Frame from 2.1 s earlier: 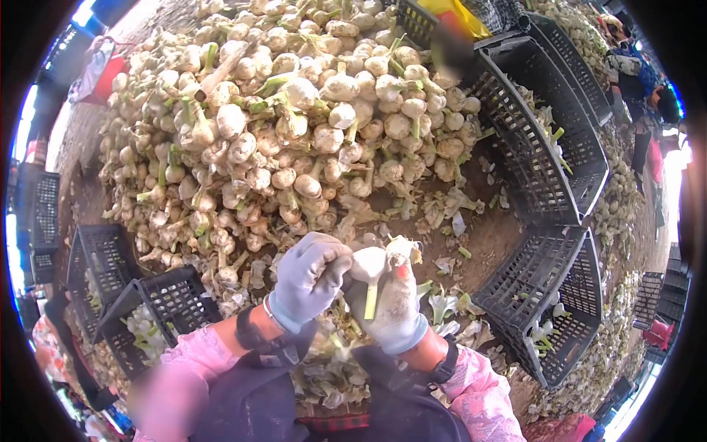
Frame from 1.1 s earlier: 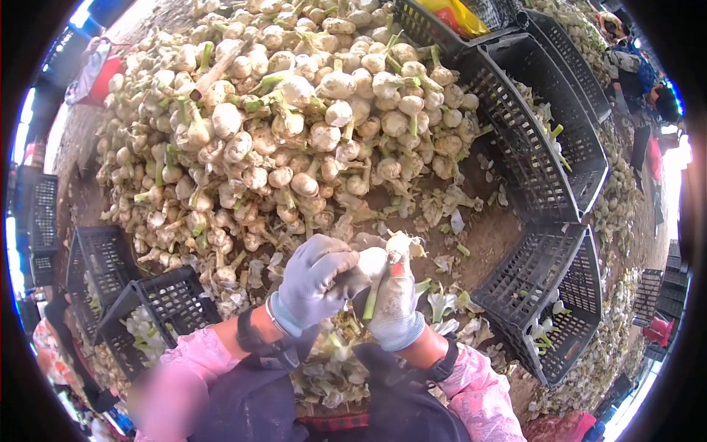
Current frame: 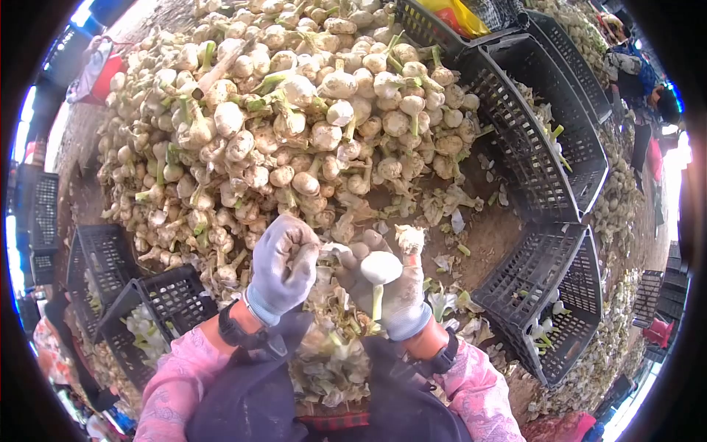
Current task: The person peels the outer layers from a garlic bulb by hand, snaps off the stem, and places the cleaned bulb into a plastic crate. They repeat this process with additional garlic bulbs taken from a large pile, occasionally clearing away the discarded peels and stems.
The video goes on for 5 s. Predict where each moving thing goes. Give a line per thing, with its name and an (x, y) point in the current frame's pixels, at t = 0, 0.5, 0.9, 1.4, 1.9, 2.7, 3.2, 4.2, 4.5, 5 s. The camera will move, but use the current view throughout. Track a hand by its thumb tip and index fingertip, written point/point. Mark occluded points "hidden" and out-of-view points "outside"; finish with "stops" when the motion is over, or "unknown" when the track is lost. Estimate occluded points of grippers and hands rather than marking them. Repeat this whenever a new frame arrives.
garlic bulb with long stem: (306, 183) (306, 183) (306, 183) (309, 199) (350, 254) (348, 262) (347, 256) (343, 251) (343, 246) (339, 256)
left hand: (308, 244)/(310, 244) (369, 281)/(368, 267) (288, 193)/(282, 202) (310, 217)/(306, 182) (351, 283)/(349, 227) (356, 289)/(346, 227) (358, 271)/(343, 219) (349, 257)/(348, 218) (354, 257)/(353, 226) (355, 274)/(347, 235)
right hand: (414, 236)/(376, 242) (401, 251)/(358, 256) (556, 280)/(560, 302) (340, 305)/(335, 306) (363, 249)/(355, 239) (367, 259)/(359, 254) (363, 255)/(359, 250) (366, 262)/(369, 249) (374, 254)/(370, 245) (376, 255)/(379, 243)

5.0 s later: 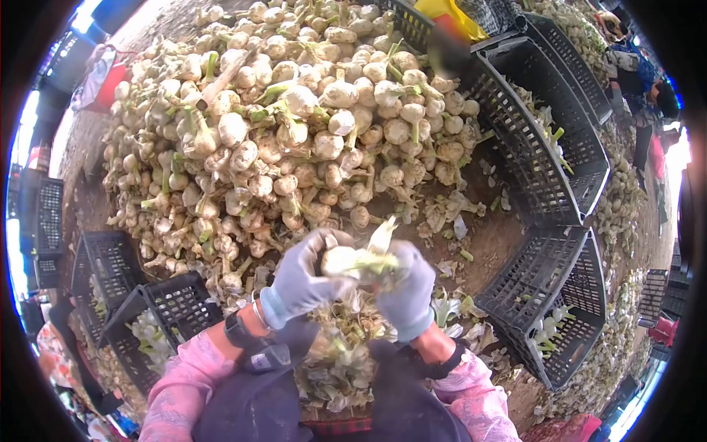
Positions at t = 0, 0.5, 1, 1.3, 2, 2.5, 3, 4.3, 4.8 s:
garlic bulb with long stem: (341, 263) (345, 273) (345, 268) (326, 263) (134, 302) (609, 304) hidden hidden hidden
garlic bulb with short stem: hidden hidden hidden hidden (353, 253) (432, 265) (381, 267) (359, 285) (352, 262)
left hand: (357, 280)/(349, 243) (354, 293)/(352, 230) (331, 278)/(336, 261) (305, 253)/(318, 237) (120, 300)/(120, 290) (484, 297)/(483, 212) (378, 290)/(382, 237) (342, 289)/(372, 251) (358, 281)/(350, 237)
right hand: (377, 262)/(380, 250) (363, 287)/(367, 259) (399, 245)/(404, 242) (376, 271)/(379, 241) (355, 259)/(357, 237) (426, 279)/(397, 248) (381, 269)/(376, 252) (390, 269)/(386, 247) (371, 269)/(377, 252)

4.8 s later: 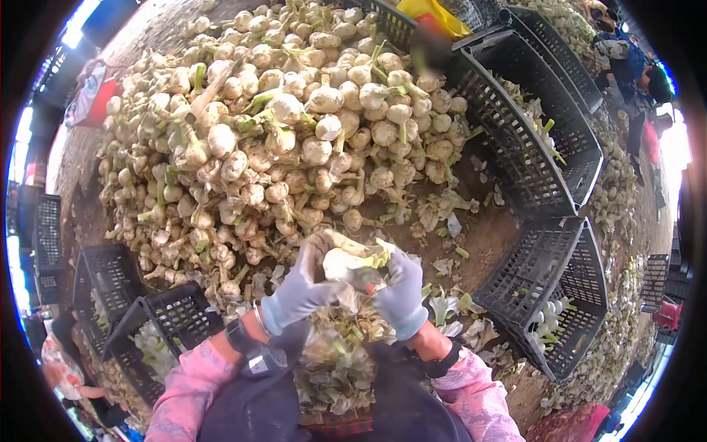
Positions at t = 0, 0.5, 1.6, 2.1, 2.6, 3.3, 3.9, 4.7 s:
garlic bulb with short stem: (342, 265) (349, 283) (367, 276) (591, 300) hidden hidden hidden hidden
heap of garlic peels: (337, 365) (337, 365) (337, 365) (337, 365) (345, 377) (305, 390) (346, 392) (346, 392)
bunch of unpeeled garlic bulbs: hidden hidden hidden hidden hidden hidden (430, 135) (431, 106)
left hand: (348, 283)/(340, 240) (353, 306)/(350, 257) (348, 263)/(349, 261) (310, 260)/(303, 255) (326, 348)/(334, 339) (234, 283)/(217, 269) (236, 234)/(221, 218) (436, 76)/(413, 65)
right hand: (362, 271)/(368, 254) (398, 260)/(406, 224) (351, 300)/(363, 244) (516, 242)/(501, 232) (399, 346)/(388, 339) (348, 275)/(357, 266) (449, 370)/(454, 360) (448, 112)/(467, 98)

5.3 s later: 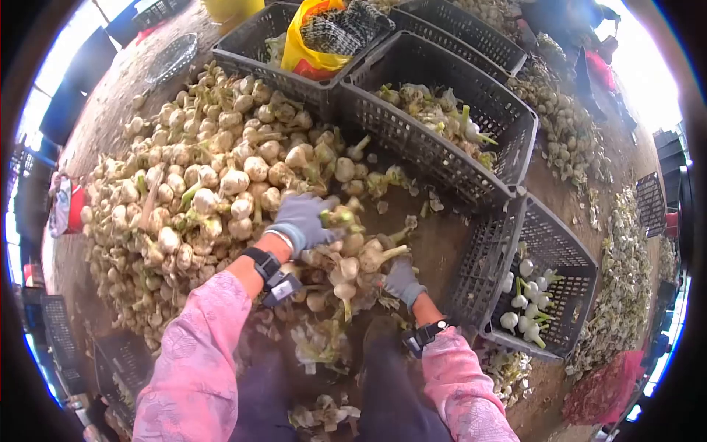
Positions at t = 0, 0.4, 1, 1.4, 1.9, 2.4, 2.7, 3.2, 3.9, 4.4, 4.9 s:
garlic bulb with thick green stem: hidden (350, 298) (349, 338) (312, 349) (333, 330) (325, 340) (317, 353) (357, 336) (345, 329) (343, 329) (337, 324)
left hand: (346, 236)/(331, 201) (356, 324)/(352, 270) (367, 357)/(348, 325) (338, 364)/(310, 332) (316, 321)/(340, 308) (305, 361)/(335, 319) (294, 371)/(327, 327) (338, 356)/(341, 331) (327, 336)/(330, 332) (275, 311)/(285, 313) (331, 338)/(319, 326)
right hand: (369, 278)/(385, 244) (358, 331)/(346, 305) (368, 336)/(358, 315) (337, 349)/(328, 337) (358, 323)/(352, 317) (390, 320)/(371, 312) (414, 337)/(402, 328) (353, 355)/(354, 316) (346, 355)/(351, 307) (352, 341)/(343, 322) (344, 338)/(346, 309)

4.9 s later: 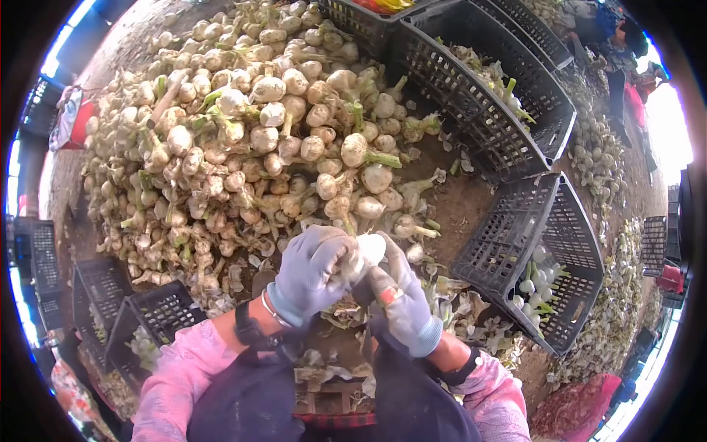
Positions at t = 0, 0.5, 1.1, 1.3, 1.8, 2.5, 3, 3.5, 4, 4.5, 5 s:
garlic bulb with thick green stem: (369, 250) (388, 252) hidden hidden hidden hidden hidden hidden hidden hidden hidden
pale garlic bulb with green stem: (377, 178) (377, 178) (377, 178) (390, 195) (341, 251) (334, 289) (345, 278) (383, 268) (380, 269) (377, 257) (377, 254)
left hand: (358, 267)/(351, 245) (281, 207)/(279, 200) (359, 318)/(365, 298) (353, 261)/(349, 244) (362, 278)/(341, 216) (336, 321)/(367, 287) (362, 297)/(371, 259) (360, 313)/(372, 309) (364, 297)/(376, 265) (341, 295)/(354, 284) (368, 293)/(365, 259)
right hand: (375, 268)/(378, 237) (416, 266)/(378, 263) (374, 189)/(400, 168) (379, 205)/(409, 179) (351, 255)/(352, 240) (367, 279)/(346, 261) (367, 297)/(365, 264) (429, 228)/(409, 225) (404, 260)/(394, 245) (426, 244)/(409, 240) (435, 230)/(415, 225)

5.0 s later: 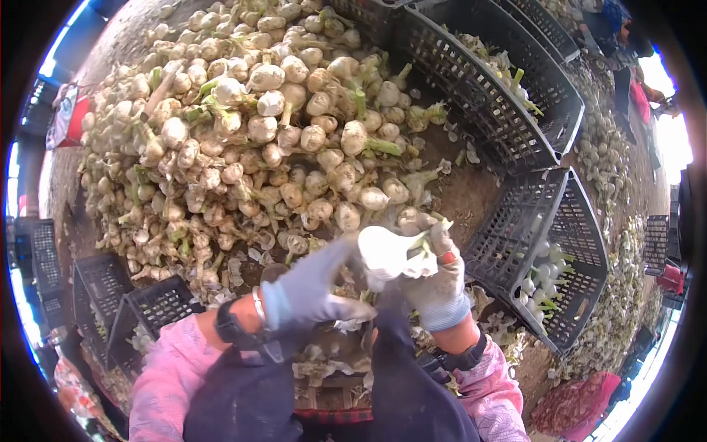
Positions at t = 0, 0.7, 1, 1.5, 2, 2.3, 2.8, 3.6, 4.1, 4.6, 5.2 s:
pale garlic bulb with green stem: (381, 252) (169, 325) hidden hidden hidden hidden hidden hidden hidden hidden hidden
small garlic bulb with stem: (373, 198) (391, 196) (397, 195) stops
tan garlic bulb with green stem: (386, 245) (386, 245) (386, 245) (338, 242) (340, 245) (339, 247) (338, 278) (359, 274) (386, 243) (366, 245) (376, 245)
left hand: (372, 294)/(369, 257) (190, 315)/(193, 316) (208, 318)/(208, 307) (358, 272)/(342, 211) (359, 274)/(344, 213) (361, 273)/(341, 211) (326, 280)/(363, 254) (353, 264)/(355, 253) (362, 336)/(346, 307) (344, 288)/(358, 270) (325, 263)/(332, 254)
right hand: (443, 226)/(422, 220) (387, 218)/(365, 189) (393, 213)/(401, 182) (368, 248)/(355, 231) (362, 251)/(354, 239) (360, 252)/(355, 236) (367, 267)/(360, 252) (382, 247)/(367, 248) (419, 234)/(409, 223) (381, 270)/(380, 247) (414, 244)/(407, 225)

